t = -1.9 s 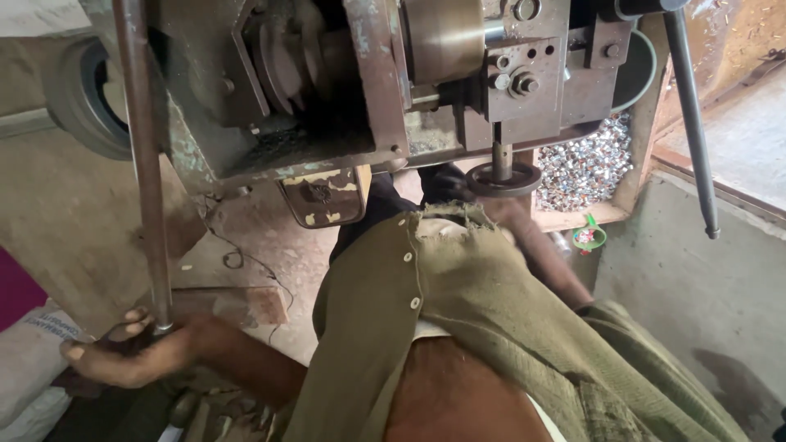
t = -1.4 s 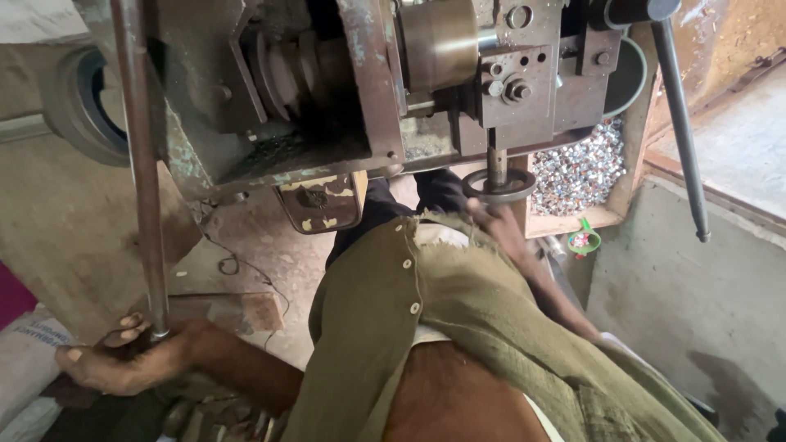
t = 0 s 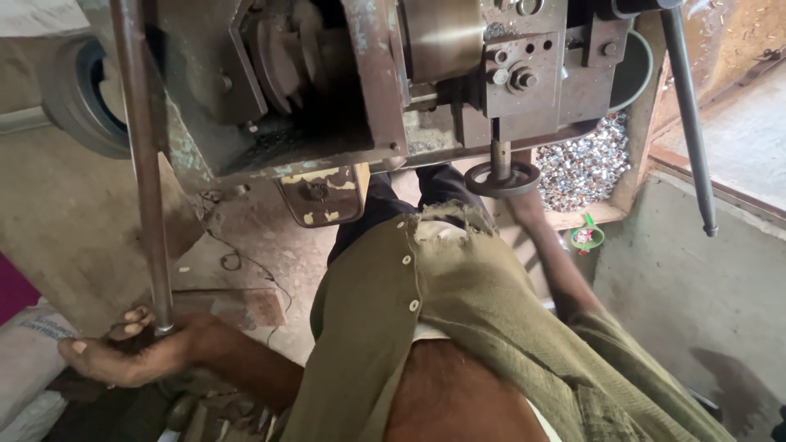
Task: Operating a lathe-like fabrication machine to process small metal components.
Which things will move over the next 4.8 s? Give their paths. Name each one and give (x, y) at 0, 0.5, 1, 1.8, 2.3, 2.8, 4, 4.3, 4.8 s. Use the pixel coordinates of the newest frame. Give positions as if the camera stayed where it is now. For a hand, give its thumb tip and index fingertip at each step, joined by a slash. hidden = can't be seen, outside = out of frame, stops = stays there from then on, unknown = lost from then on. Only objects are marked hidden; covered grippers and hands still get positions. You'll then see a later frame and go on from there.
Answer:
long steel lever: (146, 166) (155, 168) (142, 172) (146, 173) (150, 175) (154, 173) (152, 172) (153, 171) (162, 169)
left hand: (144, 347)/(87, 343) (144, 317)/(100, 356) (126, 327)/(81, 355) (135, 318)/(83, 347) (144, 307)/(89, 349) (140, 324)/(102, 355) (140, 321)/(90, 344) (145, 317)/(93, 344) (145, 313)/(102, 342)
right hand: (496, 182)/(495, 182) (486, 182)/(476, 177) (487, 181)/(482, 173) (565, 171)/(522, 168) (471, 197)/(474, 188) (471, 188)/(467, 186) (560, 176)/(521, 173) (568, 174)/(524, 182) (523, 180)/(506, 203)

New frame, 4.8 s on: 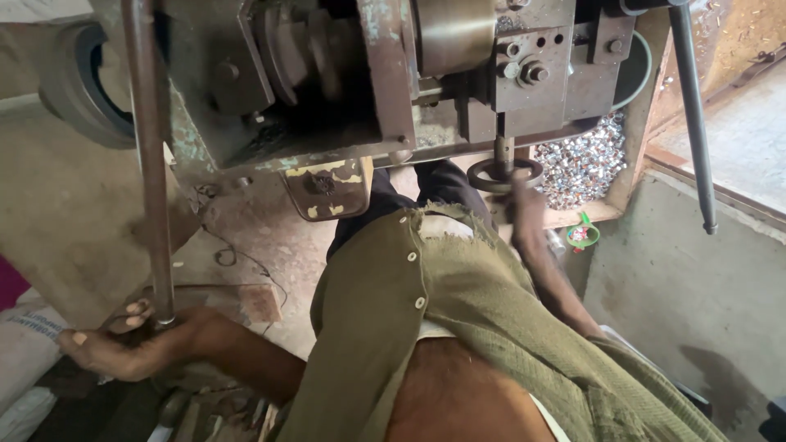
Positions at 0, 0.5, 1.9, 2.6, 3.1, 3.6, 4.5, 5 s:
long steel lever: (152, 160) (145, 161) (132, 162) stops
left hand: (135, 307)/(89, 337) (138, 309)/(88, 338) (122, 315)/(70, 344) (127, 303)/(76, 336) (131, 311)/(83, 341) (116, 308)/(68, 341) (131, 306)/(74, 336) (130, 307)/(68, 343)
right hand: (519, 175)/(502, 198) (486, 202)/(480, 204) (558, 165)/(516, 171) (455, 185)/(462, 195) (461, 186)/(468, 189) (510, 196)/(494, 186) (561, 166)/(518, 179) (487, 178)/(488, 180)

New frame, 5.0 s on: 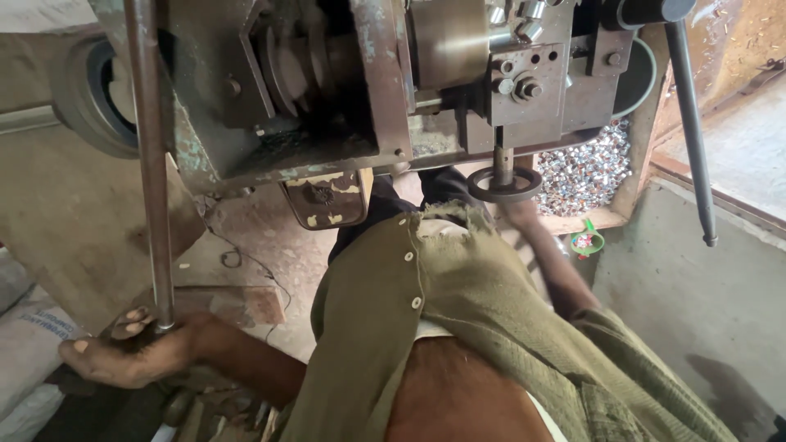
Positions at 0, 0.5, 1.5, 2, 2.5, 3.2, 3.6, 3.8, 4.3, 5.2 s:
left hand: (143, 310)/(84, 343) (120, 339)/(73, 350) (125, 367)/(77, 342) (113, 327)/(78, 347) (121, 328)/(81, 350) (125, 320)/(87, 338) (153, 323)/(102, 359) (129, 318)/(80, 353) (128, 321)/(82, 346) (121, 325)/(86, 340)
right hand: (492, 188)/(493, 190) (489, 192)/(478, 180) (545, 176)/(512, 170) (560, 174)/(516, 182) (562, 168)/(513, 169) (498, 218)/(486, 216) (480, 191)/(476, 188) (475, 211)/(473, 199) (514, 190)/(497, 198) (567, 178)/(526, 196)

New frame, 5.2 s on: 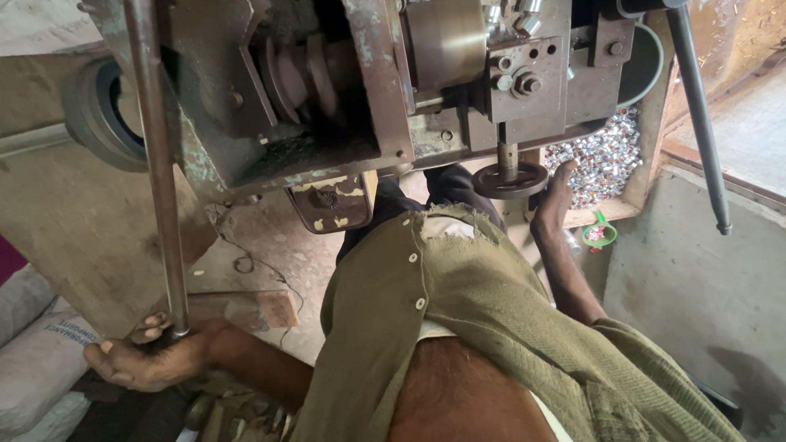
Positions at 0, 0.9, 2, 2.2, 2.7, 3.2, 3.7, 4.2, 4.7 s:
left hand: (137, 326)/(105, 341) (161, 325)/(125, 352) (145, 323)/(103, 344) (151, 321)/(105, 340) (141, 320)/(107, 338) (147, 316)/(109, 336) (140, 317)/(96, 344) (141, 321)/(101, 347) (144, 331)/(98, 346)
right hand: (575, 168)/(533, 188) (500, 181)/(491, 174) (567, 169)/(527, 172) (574, 163)/(530, 178) (508, 178)/(501, 187) (484, 206)/(478, 205) (477, 203)/(473, 179) (516, 178)/(505, 188) (570, 165)/(527, 178)

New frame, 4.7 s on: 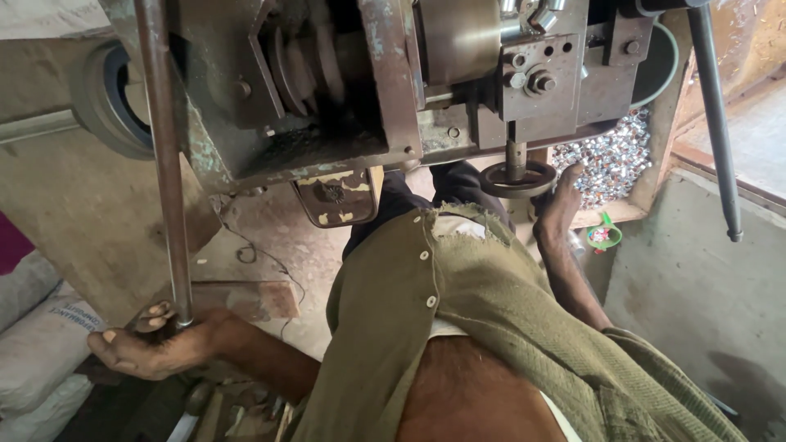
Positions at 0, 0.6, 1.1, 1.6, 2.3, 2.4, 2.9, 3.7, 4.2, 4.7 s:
left hand: (150, 320)/(104, 333) (154, 306)/(121, 324) (186, 316)/(126, 335) (147, 303)/(105, 323) (149, 307)/(104, 328) (150, 304)/(103, 326) (153, 305)/(114, 323) (156, 304)/(118, 321) (149, 312)/(98, 329) (158, 321)/(111, 330)
right hand: (583, 169)/(537, 181) (482, 184)/(490, 180) (478, 197)/(474, 185) (525, 201)/(523, 186) (578, 173)/(537, 172) (581, 172)/(537, 177) (592, 163)/(541, 172) (490, 202)/(486, 194) (505, 206)/(501, 191) (543, 177)/(522, 181)

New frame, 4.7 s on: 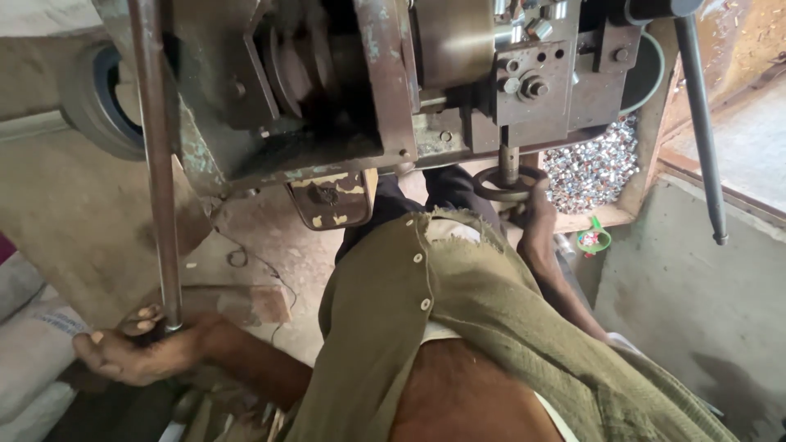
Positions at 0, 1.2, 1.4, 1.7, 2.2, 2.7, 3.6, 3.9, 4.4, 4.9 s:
left hand: (147, 323)/(99, 332) (137, 307)/(98, 325) (137, 312)/(103, 330) (154, 305)/(108, 328) (130, 316)/(87, 337) (136, 313)/(97, 332) (137, 309)/(97, 326) (146, 312)/(110, 328) (136, 308)/(94, 330) (134, 312)/(93, 330)
right hand: (533, 178)/(512, 182) (523, 186)/(524, 175) (482, 210)/(474, 199) (503, 186)/(494, 184) (489, 189)/(489, 182) (568, 180)/(526, 175) (493, 182)/(491, 179) (479, 203)/(473, 203) (484, 215)/(479, 205) (526, 186)/(510, 179)

